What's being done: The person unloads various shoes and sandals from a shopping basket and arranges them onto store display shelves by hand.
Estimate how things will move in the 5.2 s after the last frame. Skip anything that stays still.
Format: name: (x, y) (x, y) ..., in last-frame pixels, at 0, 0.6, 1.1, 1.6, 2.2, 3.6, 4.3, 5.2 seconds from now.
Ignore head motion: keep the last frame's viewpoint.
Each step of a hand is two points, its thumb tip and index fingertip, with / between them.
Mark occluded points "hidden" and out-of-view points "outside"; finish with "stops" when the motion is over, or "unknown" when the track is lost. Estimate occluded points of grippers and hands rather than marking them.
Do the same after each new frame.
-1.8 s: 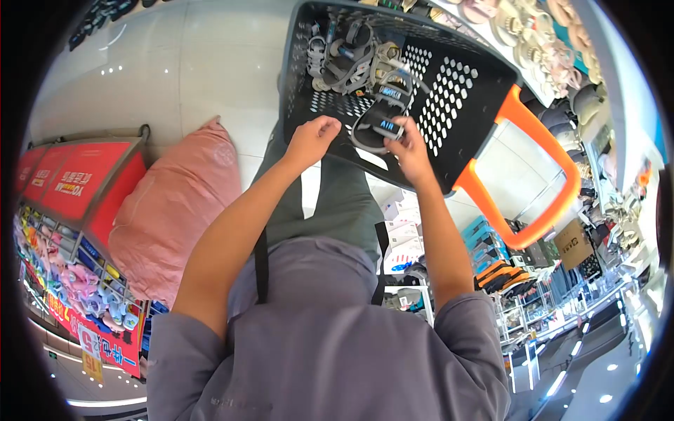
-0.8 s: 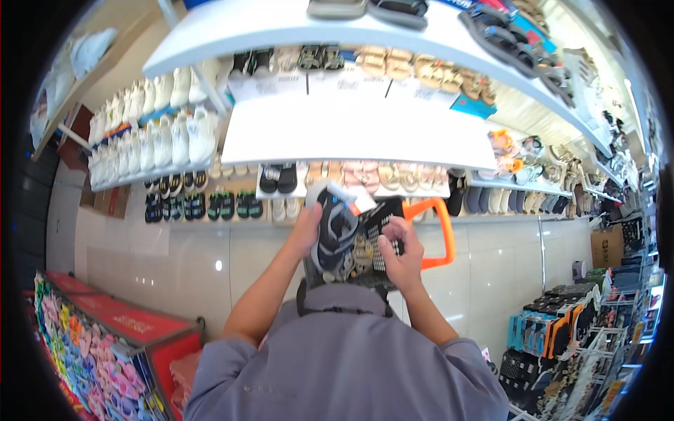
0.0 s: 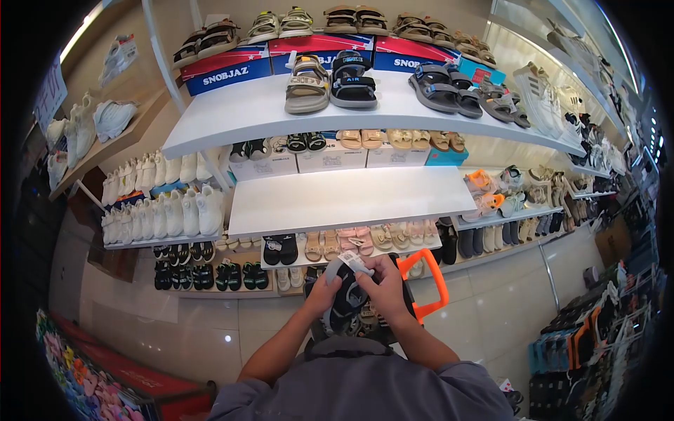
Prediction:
black AIR sandal with blue lettering: (348, 293) (343, 272) (339, 248) (347, 249) (400, 174) (389, 79) stops
beige sandal with yellow accents: (307, 85) (307, 85) (307, 85) (307, 85) (307, 85) (307, 82) (296, 83) (293, 85)
left hand: (340, 276)/(347, 268) (310, 235)/(343, 233) (303, 213)/(345, 214) (310, 208)/(351, 212) (349, 166)/(371, 167) (320, 88)/(305, 69) (297, 87)/(290, 74) (287, 85)/(277, 70)
right hand: (357, 276)/(363, 264) (382, 257)/(386, 244) (362, 293)/(376, 255) (346, 302)/(367, 251) (384, 232)/(422, 190) (378, 102)/(396, 71) (373, 105)/(391, 69) (342, 291)/(342, 273)

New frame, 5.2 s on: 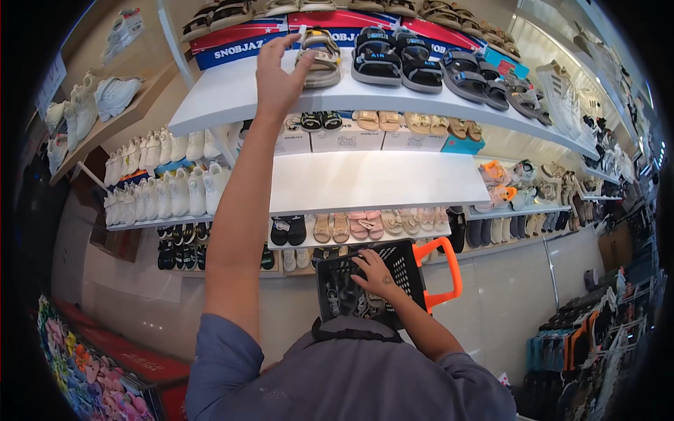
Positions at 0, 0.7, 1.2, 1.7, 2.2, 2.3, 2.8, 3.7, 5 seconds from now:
beige sandal with yellow accents and round tag: hidden (373, 293) (373, 293) (373, 293) (370, 291) (370, 297) (361, 303) (353, 280) (301, 260)
left hand: (313, 59)/(301, 42) (325, 333)/(322, 332) (348, 323)/(346, 322) (354, 323)/(354, 322) (353, 321)/(353, 319) (354, 322)/(353, 320) (347, 311)/(347, 313) (332, 255)/(360, 261) (271, 235)/(311, 241)
right hand: (354, 277)/(355, 258) (379, 333)/(380, 326) (368, 317)/(370, 314) (378, 307)/(381, 305) (371, 304)/(374, 302) (370, 308)/(373, 307) (359, 312)/(363, 305) (381, 286)/(384, 269) (310, 288)/(309, 263)

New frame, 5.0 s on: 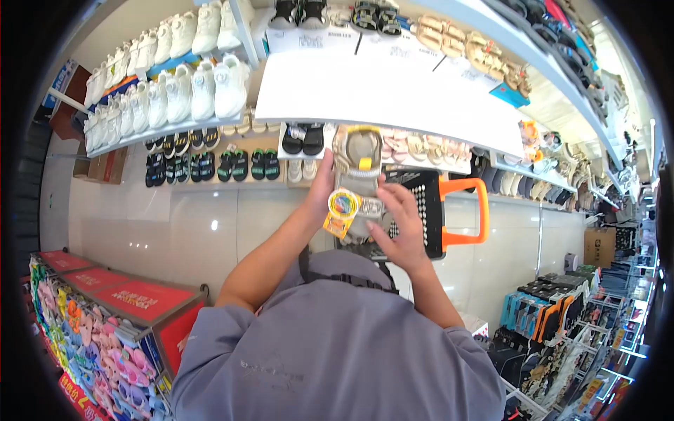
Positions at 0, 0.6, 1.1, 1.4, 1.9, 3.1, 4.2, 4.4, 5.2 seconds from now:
beige sandal with yellow accents and round tag: (358, 184) (398, 137) (387, 121) (373, 130) (349, 99) outside stops
left hand: (323, 148)/(375, 162) (298, 123)/(343, 124) (329, 155)/(329, 94) (299, 107)/(303, 82) (328, 153)/(328, 100) outside outside outside (344, 233)/(337, 236)
right hand: (375, 222)/(382, 193) (383, 184)/(410, 152) (378, 173)/(398, 133) (379, 179)/(394, 139) (361, 155)/(374, 106) outside (467, 34)/(489, 20) (394, 162)/(403, 151) (393, 257)/(395, 260)

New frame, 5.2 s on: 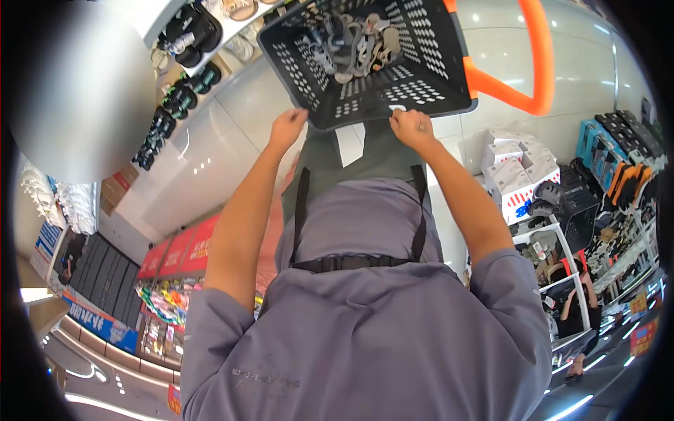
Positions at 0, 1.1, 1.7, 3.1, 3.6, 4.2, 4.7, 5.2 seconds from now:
dark gray sandal with teal lettering: (343, 44) (346, 55) (344, 44) (422, 105) (434, 236) (314, 128) (320, 127) (370, 175)
dark gray sandal with teal lettering: hidden hidden (359, 51) (478, 144) (501, 152) (555, 176) (550, 162) (584, 202)
left hand: (306, 113)/(304, 116) (340, 27)/(331, 35) (353, 57)/(350, 56) (370, 92)/(377, 93) (386, 291)/(301, 162) (213, 218)/(240, 202) (196, 234)/(228, 164) (219, 322)/(240, 221)
right hand: (392, 120)/(398, 120) (356, 95)/(358, 85) (368, 89)/(370, 80) (489, 120)/(456, 86) unknown

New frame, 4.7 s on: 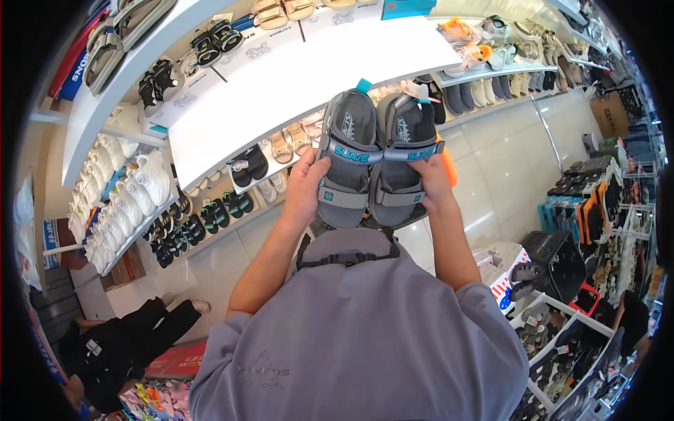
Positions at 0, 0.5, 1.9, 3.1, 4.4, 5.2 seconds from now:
dark gray sandal with teal lettering: (348, 158) (359, 157) (343, 151) (93, 202) (51, 154) (53, 150)
dark gray sandal with teal lettering: (405, 158) (412, 155) (400, 149) (159, 135) (66, 110) (67, 106)
left hand: (326, 159)/(335, 152) (335, 157)/(342, 149) (317, 150)/(332, 147) (117, 259)/(84, 192) (58, 177)/(53, 154) (58, 176)/(53, 156)
right hand: (404, 157)/(400, 140) (413, 152)/(406, 141) (408, 151)/(399, 133) (118, 209)/(144, 111) (52, 162)/(60, 116) (46, 147)/(61, 106)

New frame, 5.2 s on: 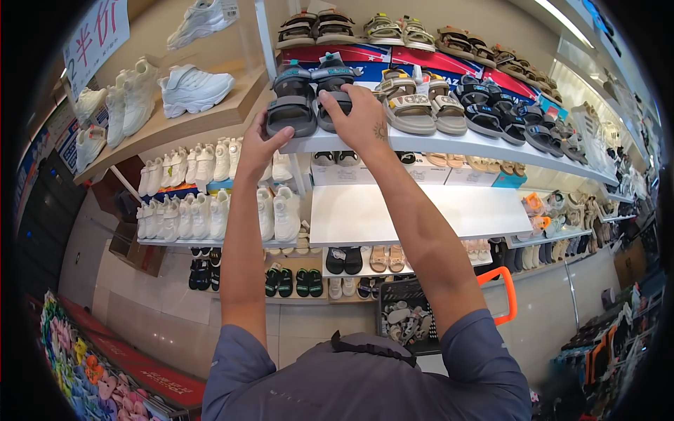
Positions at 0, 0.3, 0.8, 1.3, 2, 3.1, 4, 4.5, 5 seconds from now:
beige sandal with yellow accents: (447, 107) (447, 107) (447, 107) (429, 88) (444, 102) hidden hidden hidden hidden
beige sandal with yellow accents and round tag: (406, 104) (406, 104) (406, 104) (395, 92) (409, 97) hidden hidden hidden hidden
left hand: (291, 128)/(276, 104) (290, 131)/(277, 104) (285, 159)/(253, 129) (411, 138)/(419, 113) (414, 231)/(420, 210) (431, 346)/(426, 344) (392, 324)/(386, 322) (385, 330)/(387, 327) (392, 332)/(392, 330)
right hand: (324, 97)/(344, 88) (320, 102)/(343, 91) (395, 103)/(413, 84) (402, 107)/(415, 89) (429, 197)/(438, 179) (433, 339)/(435, 341) (412, 329)/(413, 328) (406, 332)/(403, 321) (413, 335)/(412, 333)

